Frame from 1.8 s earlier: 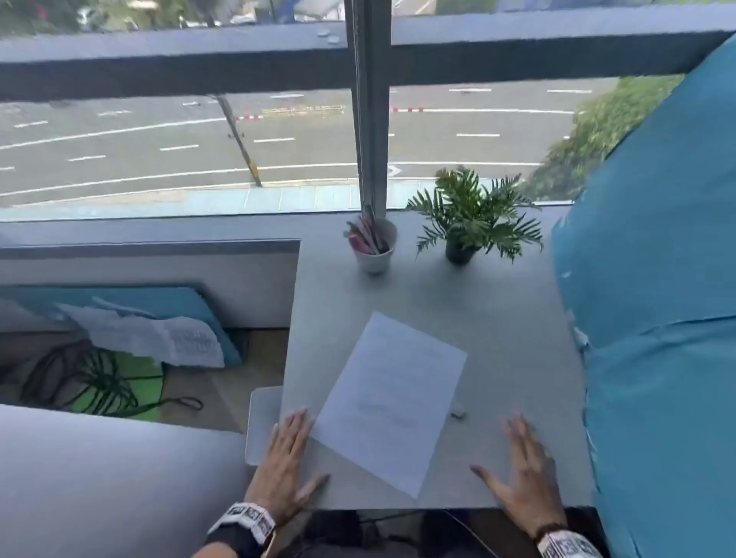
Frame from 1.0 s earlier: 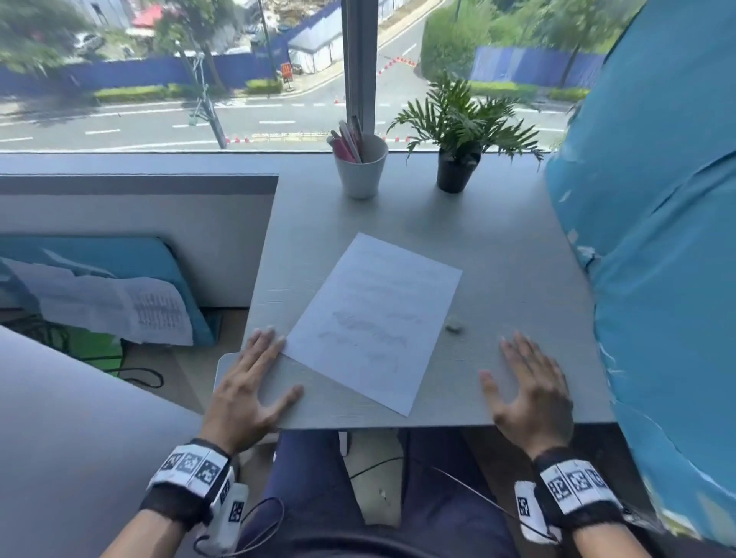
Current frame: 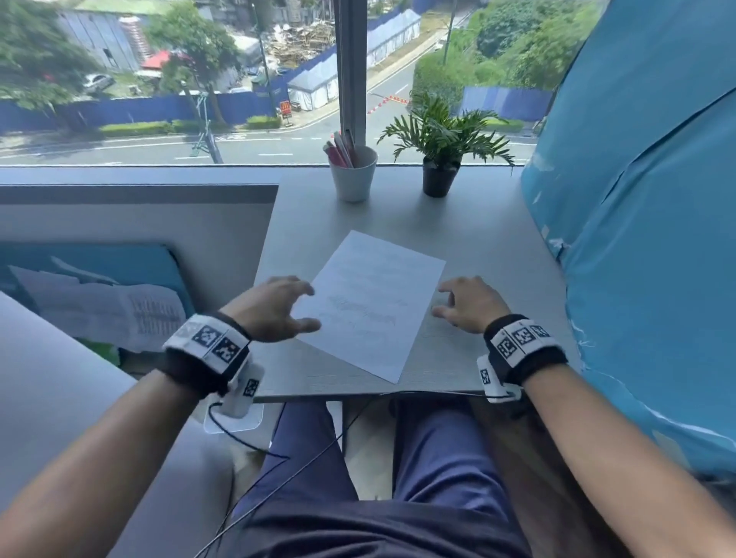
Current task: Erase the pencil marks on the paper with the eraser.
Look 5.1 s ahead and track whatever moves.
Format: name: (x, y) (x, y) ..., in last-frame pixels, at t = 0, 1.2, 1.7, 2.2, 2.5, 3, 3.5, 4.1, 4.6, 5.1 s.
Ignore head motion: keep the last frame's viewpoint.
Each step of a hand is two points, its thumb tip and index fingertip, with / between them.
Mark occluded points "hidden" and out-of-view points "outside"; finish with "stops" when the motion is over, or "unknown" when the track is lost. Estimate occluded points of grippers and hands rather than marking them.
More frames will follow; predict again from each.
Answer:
white paper sheet with pencil marks: (370, 303) (360, 296) (361, 295) (360, 295) (358, 296) (339, 296) stops
small white eraser: (439, 306) (383, 325) (385, 322) (385, 313) (386, 314) (387, 296) (367, 319) (365, 322) (373, 316) (388, 298)
left hand: (320, 322)/(314, 291) (378, 377)/(381, 296) (379, 377)/(381, 296) (379, 377)/(382, 297) (382, 374)/(379, 296) (372, 356)/(376, 295) (373, 357)/(379, 293) stops
right hand: (432, 309)/(439, 293) (382, 328)/(385, 326) (385, 324)/(387, 322) (385, 315)/(386, 313) (387, 314)/(390, 312) (389, 297)/(388, 297) (371, 320)/(370, 319) (368, 322)/(366, 320) (375, 317)/(374, 314) (387, 300)/(387, 295)

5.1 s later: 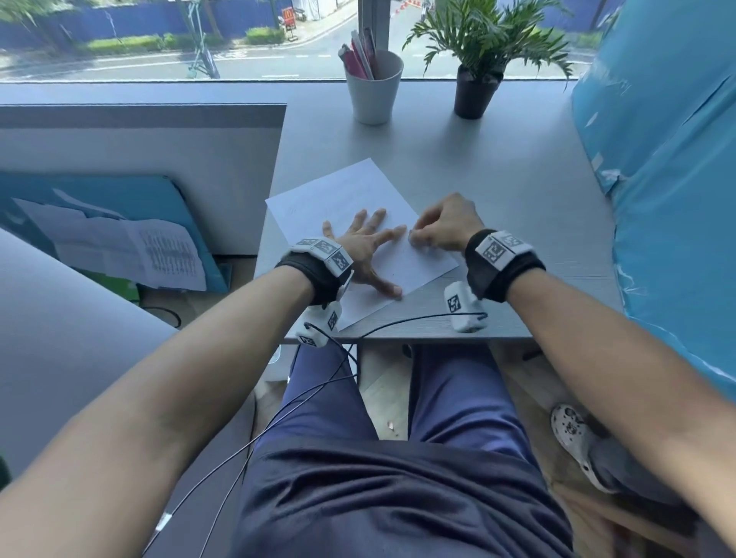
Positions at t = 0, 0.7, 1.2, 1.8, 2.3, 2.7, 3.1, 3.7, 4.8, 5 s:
small white eraser: (412, 237) (402, 260) (397, 264) (393, 258) (406, 238) (386, 258) (373, 274) (367, 275) (366, 282) (373, 260)
left hand: (400, 299)/(403, 228) (400, 299)/(405, 226) (404, 298)/(404, 224) (384, 305)/(394, 230) (386, 304)/(394, 229) (389, 304)/(394, 228) (386, 311)/(395, 228) (387, 311)/(393, 226) (389, 316)/(381, 228) (389, 314)/(381, 228)
right hand: (412, 239)/(412, 234) (403, 260)/(405, 255) (401, 263)/(403, 257) (397, 259)/(397, 258) (408, 239)/(408, 238) (392, 257)/(393, 259) (379, 278)/(382, 280) (372, 273)/(375, 273) (375, 279)/(377, 278) (377, 261)/(380, 260)

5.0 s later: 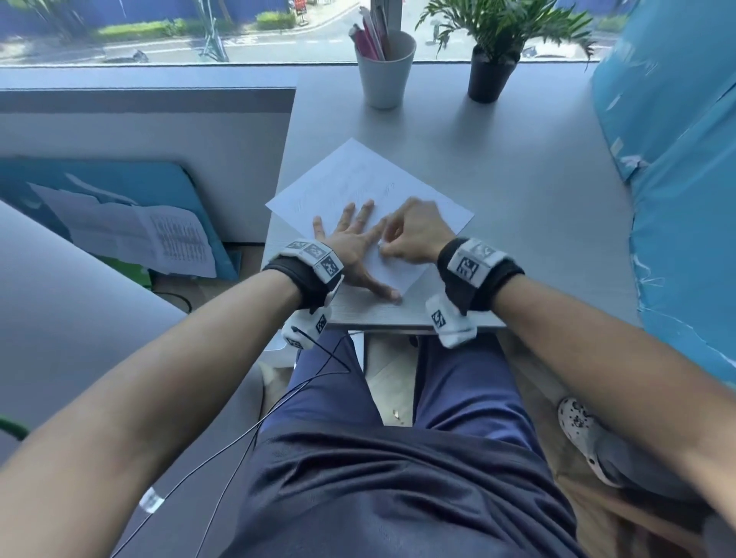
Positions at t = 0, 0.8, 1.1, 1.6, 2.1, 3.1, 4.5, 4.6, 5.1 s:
small white eraser: (382, 246) (394, 236) (392, 248) (430, 222) (429, 222) (448, 206) (419, 194) (404, 212) (405, 207)
left hand: (397, 301)/(390, 214) (397, 302)/(390, 214) (397, 302)/(390, 213) (374, 245)/(367, 206) (390, 250)/(380, 208) (433, 275)/(451, 241) (415, 248)/(406, 180) stops
right hand: (386, 248)/(388, 247) (393, 241)/(398, 236) (390, 250)/(393, 245) (429, 226)/(433, 222) (430, 224)/(433, 220) (448, 203)/(450, 206) (420, 195)/(417, 191) (409, 215)/(407, 211) (408, 208)/(406, 203)

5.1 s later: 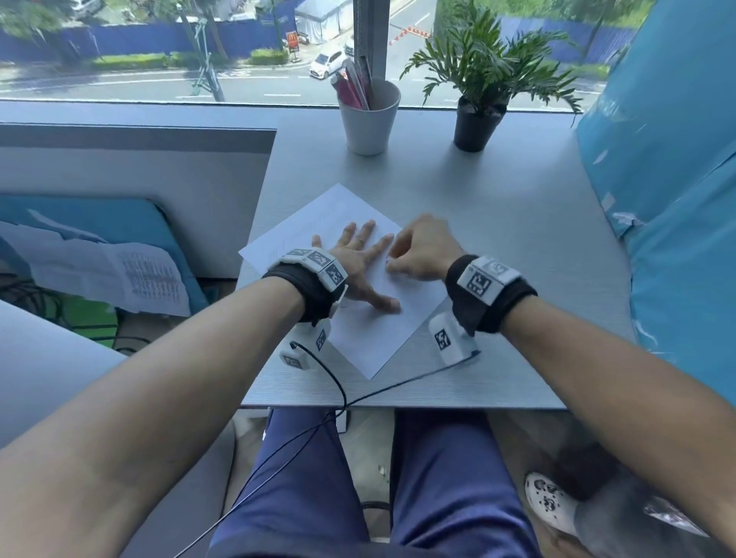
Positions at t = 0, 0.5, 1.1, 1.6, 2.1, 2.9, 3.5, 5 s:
small white eraser: (389, 265) (402, 247) (390, 259) (398, 245) (396, 246) (381, 266) (398, 250) (407, 249)
left hand: (399, 311)/(388, 234) (399, 310)/(389, 234) (397, 310)/(388, 233) (398, 310)/(386, 229) (398, 311)/(386, 230) (400, 311)/(387, 229) (399, 312)/(387, 231) (376, 329)/(383, 242)
right hand: (392, 266)/(390, 260) (401, 252)/(400, 245) (393, 262)/(393, 256) (396, 249)/(398, 244) (395, 251)/(396, 244) (386, 265)/(387, 260) (397, 254)/(400, 248) (409, 248)/(407, 243)

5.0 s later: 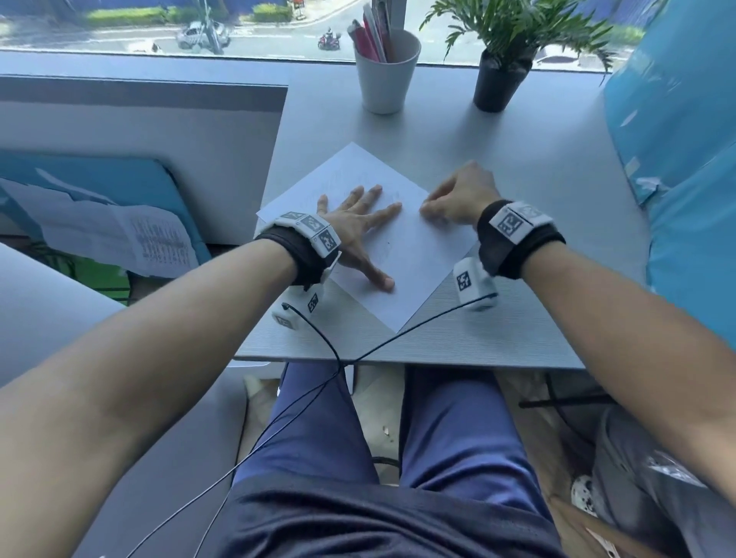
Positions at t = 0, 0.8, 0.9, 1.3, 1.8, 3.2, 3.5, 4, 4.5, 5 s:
small white eraser: (423, 211) (386, 259) (407, 228) (387, 260) (417, 235) (389, 233) (401, 218) (368, 275) (404, 218) (383, 257)
left hand: (392, 289)/(399, 203) (392, 295)/(399, 204) (391, 296)/(400, 203) (391, 297)/(400, 202) (393, 296)/(400, 202) (373, 305)/(385, 213) stops
right hand: (426, 209)/(424, 205) (392, 256)/(392, 251) (405, 230)/(407, 224) (393, 258)/(395, 256) (417, 238)/(418, 234) (393, 231)/(392, 230) (401, 218)/(402, 216) (376, 271)/(377, 270) (403, 220)/(404, 215) (390, 254)/(389, 253)

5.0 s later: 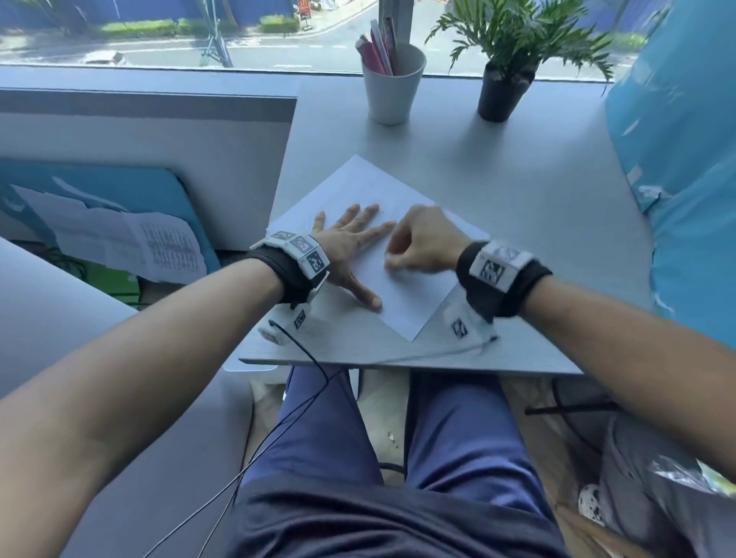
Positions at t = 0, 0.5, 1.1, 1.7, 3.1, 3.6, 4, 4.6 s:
small white eraser: (389, 263) (409, 238) (411, 254) (442, 234) (376, 260) (370, 276) (384, 241) (398, 234)
left hand: (378, 310)/(392, 221) (378, 311)/(393, 222) (377, 310)/(395, 222) (430, 338)/(454, 290) (376, 305)/(373, 219) stops
right hand: (395, 261)/(395, 260) (412, 239)/(411, 236) (414, 256)/(414, 253) (440, 237)/(445, 232) (378, 255)/(378, 254) (374, 272)/(372, 271) (384, 242)/(383, 237) (396, 235)/(396, 230)

